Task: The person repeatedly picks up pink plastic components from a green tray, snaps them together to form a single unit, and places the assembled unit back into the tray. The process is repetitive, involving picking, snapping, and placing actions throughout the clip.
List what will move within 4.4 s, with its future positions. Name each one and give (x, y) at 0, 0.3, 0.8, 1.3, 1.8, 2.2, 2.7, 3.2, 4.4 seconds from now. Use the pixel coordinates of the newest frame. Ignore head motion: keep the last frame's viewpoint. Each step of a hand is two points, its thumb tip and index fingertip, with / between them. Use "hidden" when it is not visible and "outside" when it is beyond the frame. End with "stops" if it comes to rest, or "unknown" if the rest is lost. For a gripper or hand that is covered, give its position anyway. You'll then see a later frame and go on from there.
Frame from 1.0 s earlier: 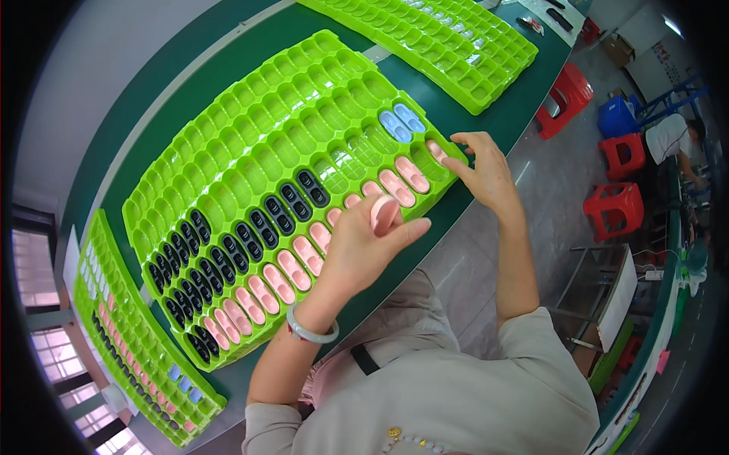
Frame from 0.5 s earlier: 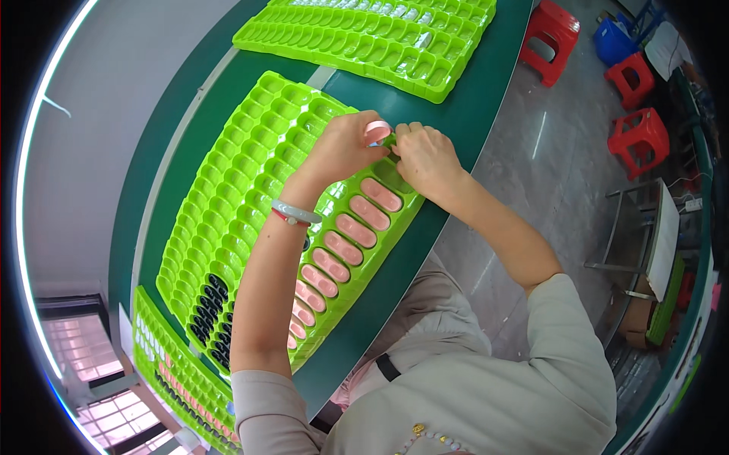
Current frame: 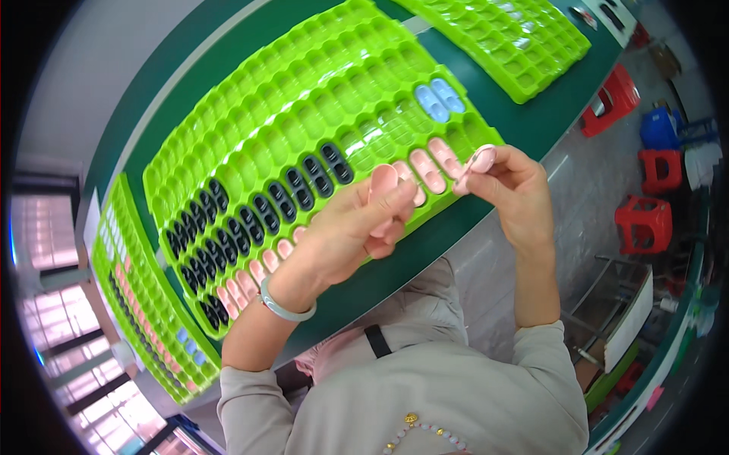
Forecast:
pink oval outer shell: (384, 189) (354, 265) (354, 293) (340, 274) (340, 294) (350, 304) (351, 305) (353, 304) (371, 302)
pink plastic inner insert: (477, 166) (379, 271) (368, 307) (339, 282) (323, 295) (330, 296) (333, 284) (345, 310) (362, 301)
left hand: (402, 172)/(410, 210) (328, 267)/(360, 284) (298, 282)/(341, 298) (297, 311)/(305, 270) (276, 303)/(327, 263) (295, 322)/(316, 264) (293, 326)/(331, 268) (304, 338)/(326, 271) (321, 318)/(338, 305)
right hand: (467, 176)/(474, 166) (379, 276)/(370, 273) (370, 320)/(353, 324) (350, 310)/(311, 297) (333, 315)/(300, 307) (337, 318)/(303, 307) (337, 309)/(307, 298) (342, 327)/(316, 325) (358, 330)/(342, 327)

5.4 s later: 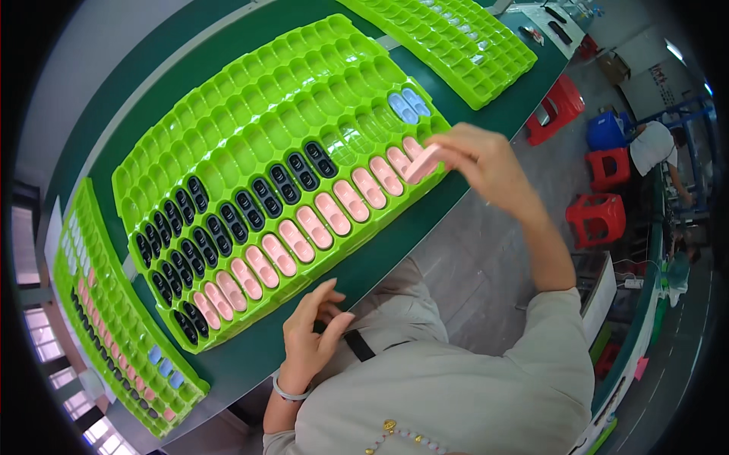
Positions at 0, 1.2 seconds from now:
pink oval outer shell: (424, 166) (463, 147)
pink plastic inner insert: (421, 162) (462, 147)
left hand: (346, 309)/(338, 286) (358, 323)/(347, 324)
right hand: (437, 161)/(429, 150) (470, 95)/(458, 96)

